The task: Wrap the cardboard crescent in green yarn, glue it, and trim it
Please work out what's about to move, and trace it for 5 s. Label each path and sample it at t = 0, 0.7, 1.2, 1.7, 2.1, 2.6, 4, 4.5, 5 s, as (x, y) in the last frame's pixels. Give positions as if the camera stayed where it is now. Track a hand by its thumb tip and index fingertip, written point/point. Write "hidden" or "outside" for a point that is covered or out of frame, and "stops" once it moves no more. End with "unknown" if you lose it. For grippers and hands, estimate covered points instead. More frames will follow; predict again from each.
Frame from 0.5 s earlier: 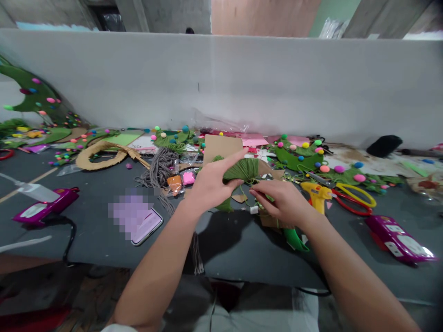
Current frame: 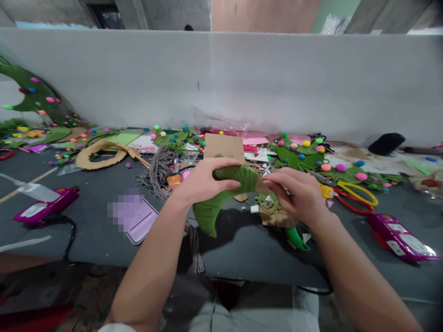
yarn-wrapped cardboard crescent: (227, 183) (234, 195) (219, 183) (225, 194) (224, 184) (225, 196) (224, 196) (229, 197) (223, 184)
loose green yarn: (269, 200) (270, 188) (260, 192) (265, 190) (257, 192) (267, 197) (267, 199) (271, 207) (252, 193)
left hand: (241, 184)/(243, 166) (246, 198)/(251, 177) (233, 175)/(231, 161) (240, 192)/(244, 175) (239, 175)/(234, 161) (242, 194)/(243, 179) (241, 193)/(243, 177) (243, 194)/(247, 177) (237, 175)/(233, 160)
right hand: (270, 186)/(264, 184) (265, 183)/(263, 190) (261, 187)/(255, 185) (262, 178)/(260, 183) (255, 186)/(250, 186) (259, 187)/(260, 189) (259, 187)/(257, 188) (262, 177)/(264, 185) (251, 186)/(250, 190)

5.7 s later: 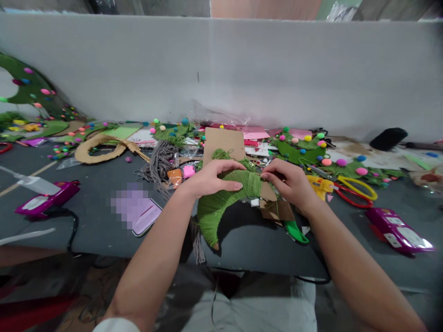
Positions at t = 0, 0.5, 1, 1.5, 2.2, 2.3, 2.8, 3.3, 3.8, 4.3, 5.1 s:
yarn-wrapped cardboard crescent: (227, 191) (230, 178) (223, 189) (226, 193) (219, 176) (220, 179) (225, 189) (228, 180) (221, 184) (222, 188) (225, 179)
loose green yarn: (267, 190) (262, 192) (264, 193) (268, 184) (253, 181) (255, 185) (269, 195) (262, 191) (258, 188) (263, 191) (257, 188)
left hand: (244, 187)/(247, 171) (242, 171)/(241, 154) (241, 183)/(242, 168) (242, 189)/(247, 172) (233, 164)/(228, 151) (233, 168)/(230, 155) (243, 185)/(244, 170) (242, 172)/(241, 158) (237, 177)/(236, 164) (238, 183)/(239, 169) (238, 170)/(236, 157)
right hand: (264, 175)/(264, 179) (258, 173)/(259, 183) (260, 180)/(259, 182) (265, 176)/(267, 179) (254, 177)/(250, 180) (255, 177)/(252, 179) (262, 175)/(263, 178) (256, 174)/(258, 180) (255, 180)/(252, 180) (258, 178)/(257, 181) (254, 175)/(251, 181)

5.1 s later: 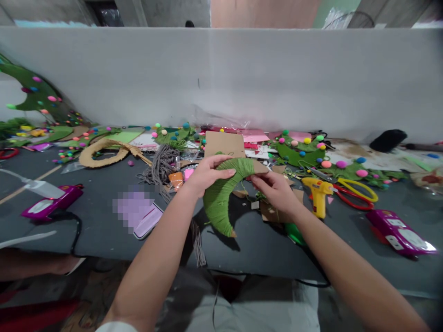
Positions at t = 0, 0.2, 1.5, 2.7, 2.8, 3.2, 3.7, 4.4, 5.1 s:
yarn-wrapped cardboard crescent: (225, 182) (224, 181) (228, 191) (228, 191) (228, 192) (230, 193) (226, 183) (229, 193) (225, 183)
loose green yarn: (257, 191) (253, 191) (270, 197) (265, 193) (266, 194) (272, 197) (260, 191) (272, 198) (258, 189)
left hand: (238, 173)/(236, 160) (237, 171)/(234, 160) (243, 186)/(244, 172) (245, 181)/(242, 171) (244, 183)/(242, 172) (245, 186)/(247, 173) (238, 171)/(236, 164) (245, 184)/(245, 175) (238, 170)/(235, 163)
right hand: (254, 178)/(251, 184) (251, 179)/(248, 183) (262, 176)/(261, 179) (260, 179)/(258, 181) (261, 178)/(260, 181) (264, 172)/(266, 177) (255, 181)/(252, 184) (263, 174)/(265, 178) (254, 181)/(253, 183)

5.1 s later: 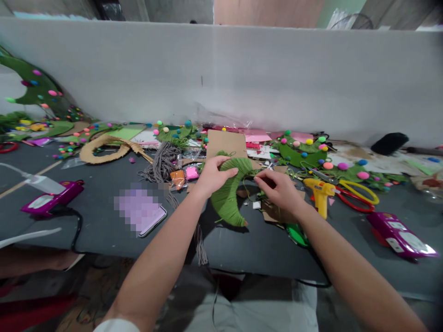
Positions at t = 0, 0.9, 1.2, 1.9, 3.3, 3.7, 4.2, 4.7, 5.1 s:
loose green yarn: (260, 189) (269, 194) (264, 191) (260, 188) (272, 197) (272, 189) (256, 177) (267, 191) (250, 181)
left hand: (241, 170)/(238, 163) (246, 179)/(246, 167) (243, 169)/(240, 160) (244, 168)/(238, 161) (247, 182)/(247, 170) (240, 169)/(237, 162) (234, 160)/(230, 154) (243, 169)/(240, 160) (237, 163)/(233, 155)
right hand: (256, 180)/(256, 183) (265, 169)/(266, 177) (260, 173)/(262, 180) (260, 177)/(260, 183) (270, 169)/(269, 174) (277, 167)/(277, 172) (261, 186)/(261, 185) (263, 170)/(262, 168) (254, 180)/(249, 182)

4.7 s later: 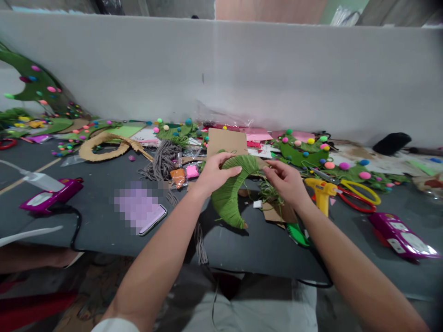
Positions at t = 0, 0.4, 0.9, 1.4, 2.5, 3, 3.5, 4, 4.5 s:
yarn-wrapped cardboard crescent: (229, 180) (227, 178) (225, 181) (234, 190) (232, 191) (226, 180) (228, 191) (232, 191) (234, 189)
loose green yarn: (269, 190) (251, 180) (266, 190) (276, 199) (277, 198) (257, 188) (271, 195) (278, 198) (275, 199)
left hand: (244, 168)/(241, 159) (238, 162)/(234, 154) (238, 170)/(236, 159) (248, 184)/(249, 170) (247, 187)/(249, 171) (242, 167)/(239, 156) (245, 185)/(246, 171) (249, 187)/(250, 172) (249, 184)/(251, 170)
right hand: (265, 169)/(263, 167) (255, 180)/(250, 182) (266, 176)/(262, 177) (270, 170)/(268, 174) (269, 175)/(273, 182) (256, 180)/(253, 183) (265, 181)/(264, 183) (268, 175)/(270, 180) (268, 172)/(268, 178)

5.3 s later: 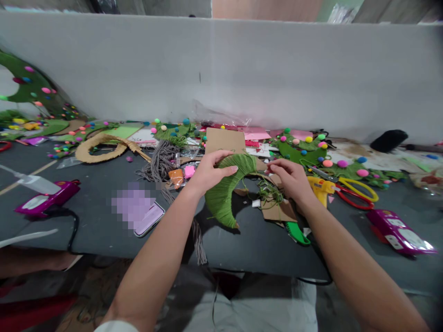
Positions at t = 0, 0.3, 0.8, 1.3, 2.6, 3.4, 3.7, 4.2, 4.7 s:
yarn-wrapped cardboard crescent: (225, 179) (229, 191) (236, 190) (261, 197) (245, 198) (237, 199) (235, 199) (237, 204) (241, 222)
loose green yarn: (271, 191) (274, 197) (275, 201) (273, 193) (272, 193) (266, 192) stops
left hand: (241, 169)/(237, 157) (248, 185)/(250, 172) (249, 187)/(252, 171) (266, 179)/(269, 167) (262, 179)/(257, 163) (253, 168)/(250, 162) stops
right hand: (271, 166)/(268, 172) (260, 174)/(259, 175) (266, 172)/(266, 176) (280, 161)/(276, 165) (265, 174)/(266, 177) (258, 177)/(259, 180) (260, 179)/(260, 182) (257, 178)/(257, 179) (261, 178)/(262, 180)

